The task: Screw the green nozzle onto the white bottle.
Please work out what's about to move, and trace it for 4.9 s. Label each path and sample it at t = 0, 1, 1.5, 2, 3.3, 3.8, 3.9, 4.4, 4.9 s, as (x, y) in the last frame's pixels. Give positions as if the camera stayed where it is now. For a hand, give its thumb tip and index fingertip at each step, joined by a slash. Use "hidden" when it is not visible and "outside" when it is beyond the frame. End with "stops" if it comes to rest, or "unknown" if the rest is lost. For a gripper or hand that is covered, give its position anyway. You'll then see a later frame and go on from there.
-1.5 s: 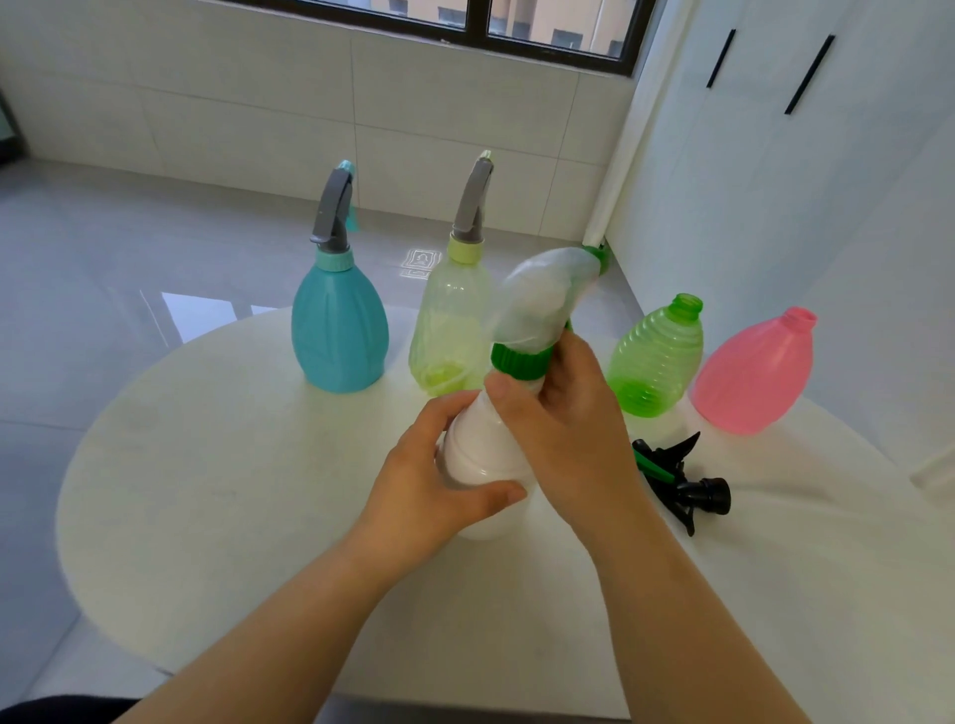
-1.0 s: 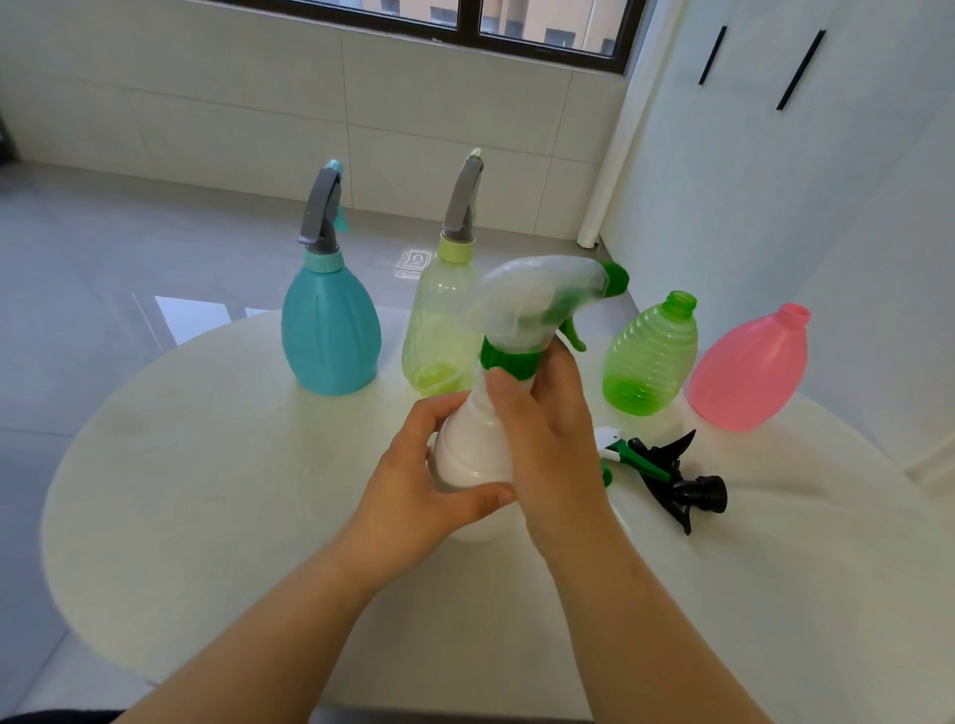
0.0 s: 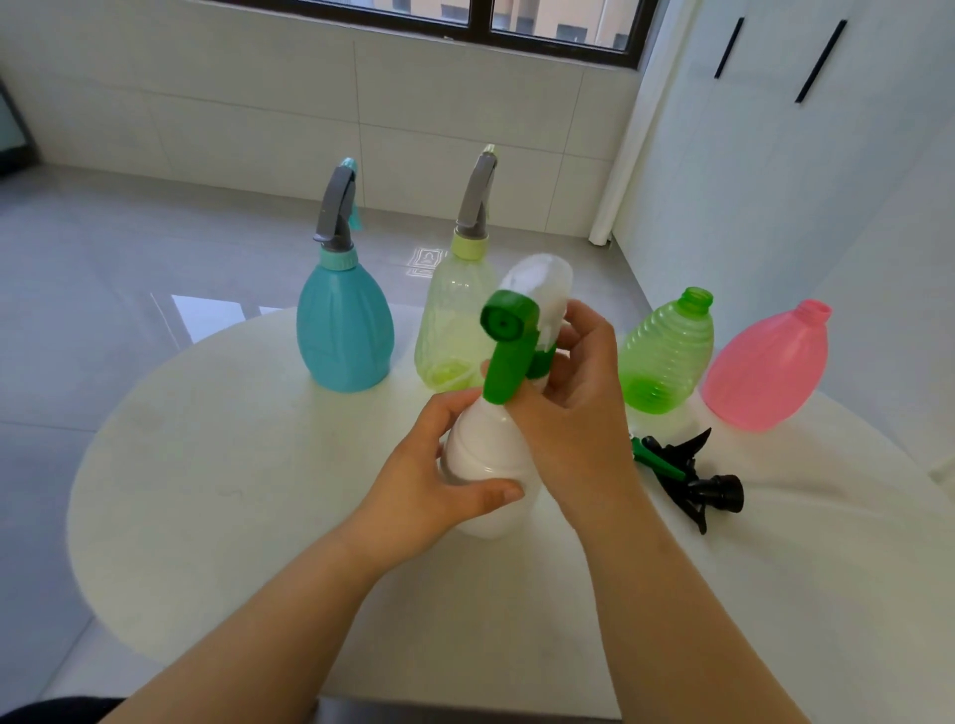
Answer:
translucent spray nozzle with green tip: (528, 311) (539, 301) (539, 293) (544, 294) (554, 305) (553, 310) (553, 310) (545, 299) (533, 303)
left hand: (529, 482)/(497, 393) (516, 487)/(497, 396) (519, 484)/(495, 392) (524, 486)/(494, 396) (514, 486)/(500, 393) (513, 485)/(506, 389) (516, 489)/(505, 388) (518, 506)/(497, 386) (501, 513)/(472, 382)
right hand: (472, 366)/(535, 303) (479, 368)/(541, 342) (488, 359)/(531, 334) (503, 372)/(544, 296) (491, 365)/(500, 333) (508, 389)/(489, 336) (504, 387)/(488, 339) (490, 353)/(516, 337) (473, 352)/(538, 328)

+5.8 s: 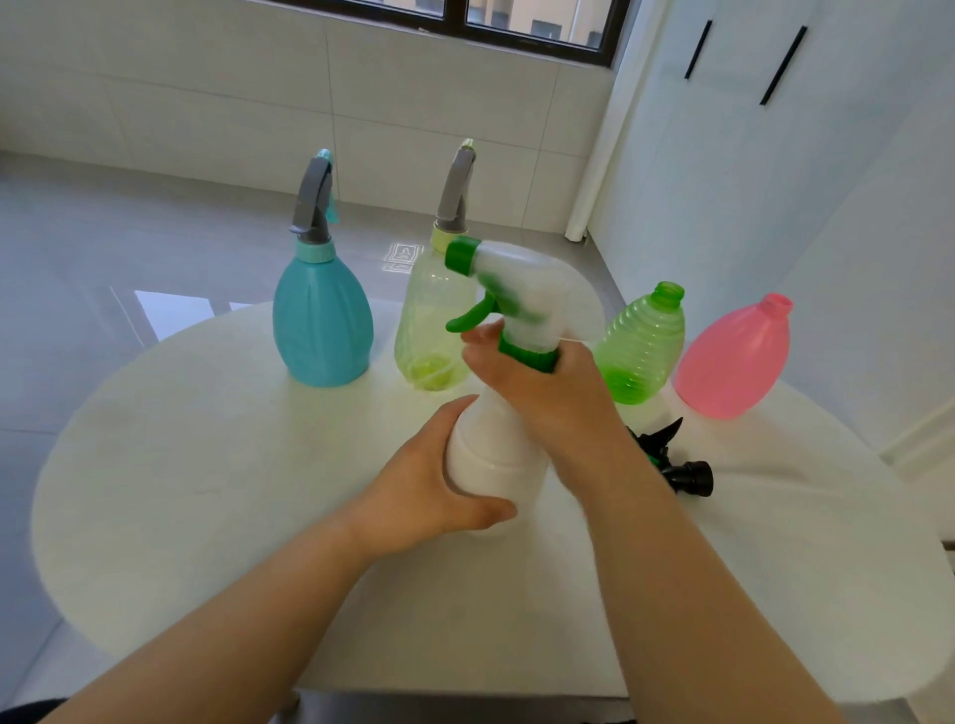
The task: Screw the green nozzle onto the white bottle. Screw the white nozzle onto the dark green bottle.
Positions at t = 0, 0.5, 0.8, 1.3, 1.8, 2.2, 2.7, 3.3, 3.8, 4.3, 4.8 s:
white plastic bottle: (495, 452) (542, 366) (534, 346) (534, 349) (538, 335) stops
translucent spray nozzle with green tip: (530, 296) (648, 215) (566, 215) (579, 216) stops
ribbed green bottle: (642, 346) (642, 346) (642, 346) (642, 346) (642, 346) (642, 346) (642, 346) (642, 346) (778, 345) (720, 400) (486, 445)
white spray nozzle with green trigger: (570, 451) (570, 451) (570, 451) (570, 451) (570, 451) (556, 441) (917, 384) outside (950, 433) (935, 416) (765, 318)
left hand: (517, 512)/(504, 395) (436, 481)/(415, 418) (436, 476)/(415, 413) (437, 475)/(416, 411) (437, 477)/(417, 416) (436, 473)/(416, 413) (442, 472)/(428, 430) (672, 360)/(613, 291) (689, 356)/(652, 292) (588, 440)/(606, 329) (477, 523)/(468, 402)
right hand: (459, 353)/(470, 336) (563, 296)/(585, 273) (528, 277)/(555, 258) (527, 284)/(570, 262) (558, 423)/(594, 416) (544, 430)/(578, 454) (785, 389)/(781, 380) (864, 471)/(863, 446) (846, 462)/(825, 436) (802, 416)/(831, 408) (712, 327)/(712, 313)

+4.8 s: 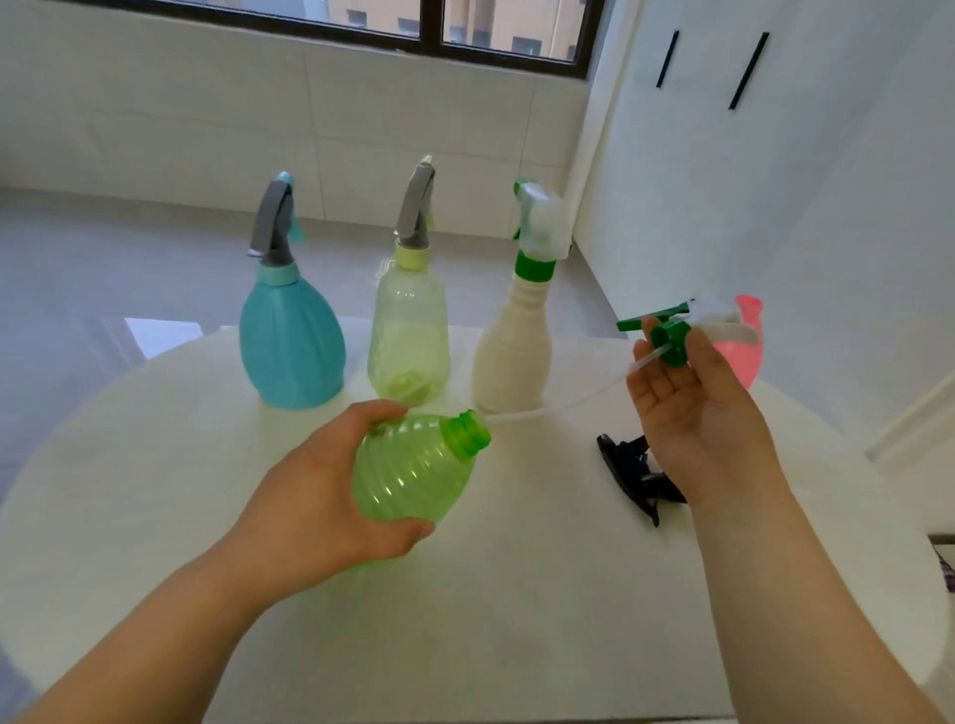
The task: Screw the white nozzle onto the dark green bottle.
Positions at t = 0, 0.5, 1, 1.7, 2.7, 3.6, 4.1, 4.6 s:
ribbed green bottle: (416, 469) (449, 462) (480, 452) (475, 462) (509, 464) (523, 461) stops
white spray nozzle with green trigger: (704, 322) (605, 319) (520, 323) (514, 338) (539, 342) stops
left hand: (436, 545)/(425, 420) (478, 532)/(447, 404) (515, 496)/(470, 392) (497, 517)/(471, 399) (528, 515)/(486, 379) (550, 521)/(503, 403) (550, 525)/(515, 418) (548, 524)/(514, 419)
right hand: (675, 331)/(673, 317) (583, 356)/(566, 332) (498, 386)/(494, 353) (467, 404)/(503, 371) (498, 397)/(521, 363) (518, 403)/(565, 392) (526, 399)/(536, 365) (534, 398)/(535, 363)

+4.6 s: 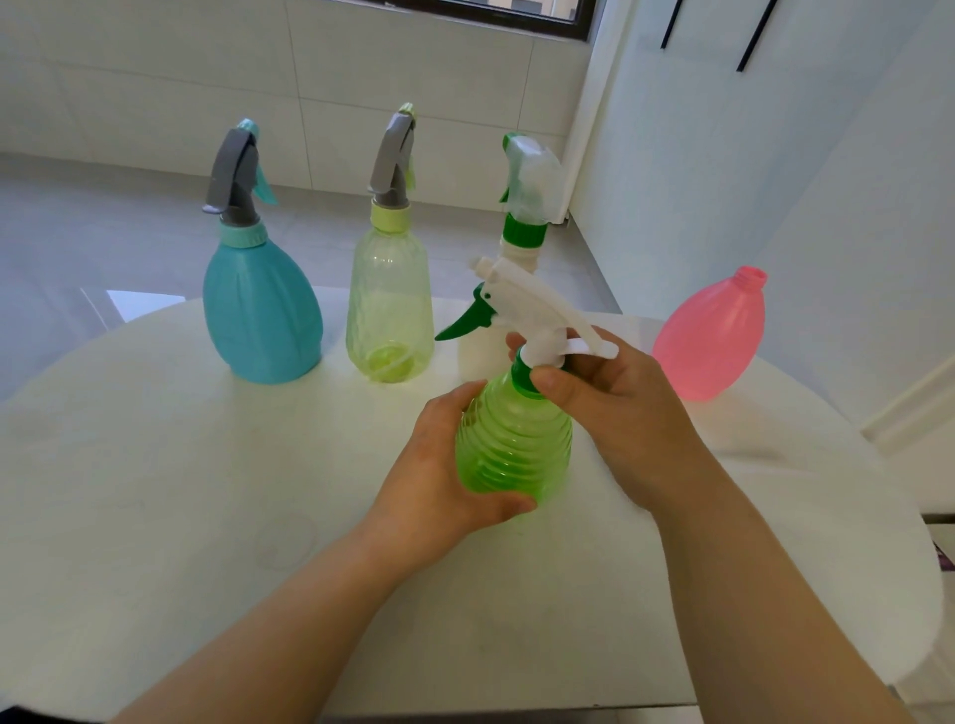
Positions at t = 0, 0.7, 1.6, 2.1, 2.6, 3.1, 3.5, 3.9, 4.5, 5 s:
ribbed green bottle: (513, 442) (512, 442) (512, 444) (509, 449) (512, 433) (518, 425) (519, 421) (535, 407) (591, 330) (588, 344)
white spray nozzle with green trigger: (533, 312) (544, 314) (540, 317) (552, 319) (653, 305) (695, 314) (690, 332) (701, 298) (647, 219) (634, 232)
left hand: (534, 507)/(500, 396) (531, 506)/(494, 388) (530, 509)/(496, 390) (529, 514)/(497, 392) (520, 521)/(486, 406) (478, 477)/(511, 420) (513, 525)/(476, 393) (480, 465)/(453, 378) (453, 467)/(432, 401) (454, 469)/(436, 404)
right hand: (521, 373)/(522, 334) (508, 387)/(546, 363) (518, 386)/(527, 350) (485, 386)/(495, 365) (549, 335)/(544, 351) (595, 324)/(595, 338) (590, 338)/(578, 361) (601, 340)/(588, 327) (597, 259)/(617, 241) (587, 270)/(613, 254)

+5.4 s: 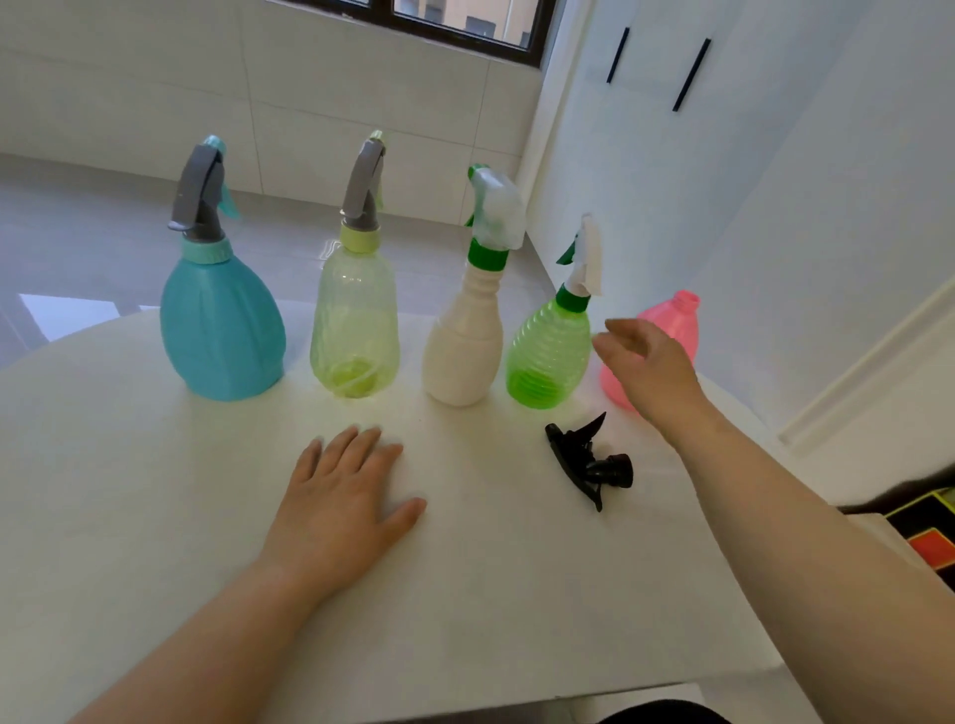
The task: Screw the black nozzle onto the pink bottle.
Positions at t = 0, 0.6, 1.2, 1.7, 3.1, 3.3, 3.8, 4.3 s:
pink plastic bottle: (662, 337) (662, 337) (662, 337) (662, 337) (507, 435) (445, 454) (477, 449) (494, 455)
black spray nozzle: (585, 461) (588, 453) (933, 417) (910, 454) (857, 412) (837, 362) (820, 316) (614, 324)
left hand: (422, 482)/(403, 420) (425, 479)/(406, 420) (467, 496)/(465, 459) (678, 369)/(648, 319) (535, 491)/(531, 349) (471, 505)/(468, 383) (497, 498)/(488, 372) (515, 502)/(501, 385)
right hand: (590, 335)/(599, 318) (616, 467)/(597, 436) (798, 431)/(815, 407) (810, 456)/(822, 439) (754, 414)/(758, 397) (725, 366)/(729, 341) (719, 329)/(721, 305) (532, 383)/(536, 353)

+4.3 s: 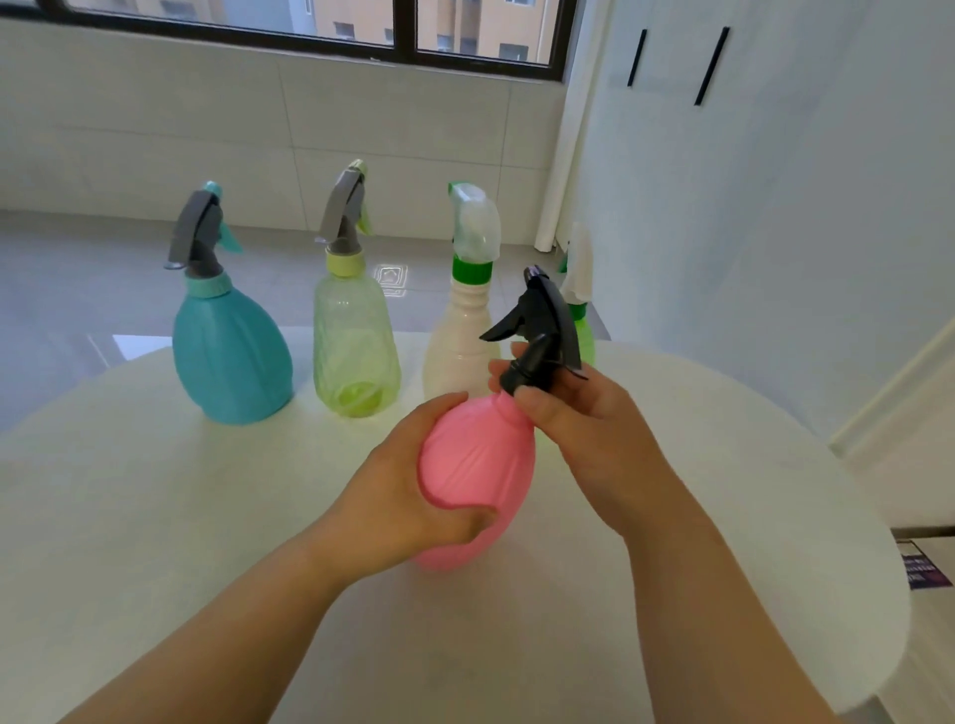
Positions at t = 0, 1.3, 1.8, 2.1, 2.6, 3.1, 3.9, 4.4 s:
pink plastic bottle: (475, 472) (457, 492) (481, 483) (486, 489) (480, 490) (478, 498) (475, 489) (471, 510)
black spray nozzle: (543, 328) (495, 352) (526, 351) (516, 359) (526, 362) (511, 367) (508, 364) (568, 390)
left hand: (493, 522)/(477, 398) (459, 544)/(432, 398) (501, 545)/(454, 402) (508, 528)/(488, 402) (504, 550)/(474, 421) (474, 547)/(484, 427) (518, 550)/(457, 416) (477, 605)/(472, 444)
right hand: (506, 396)/(503, 364) (449, 422)/(459, 389) (481, 417)/(477, 384) (474, 426)/(471, 391) (468, 424)/(482, 386) (469, 441)/(463, 398) (460, 430)/(468, 391) (471, 442)/(487, 449)

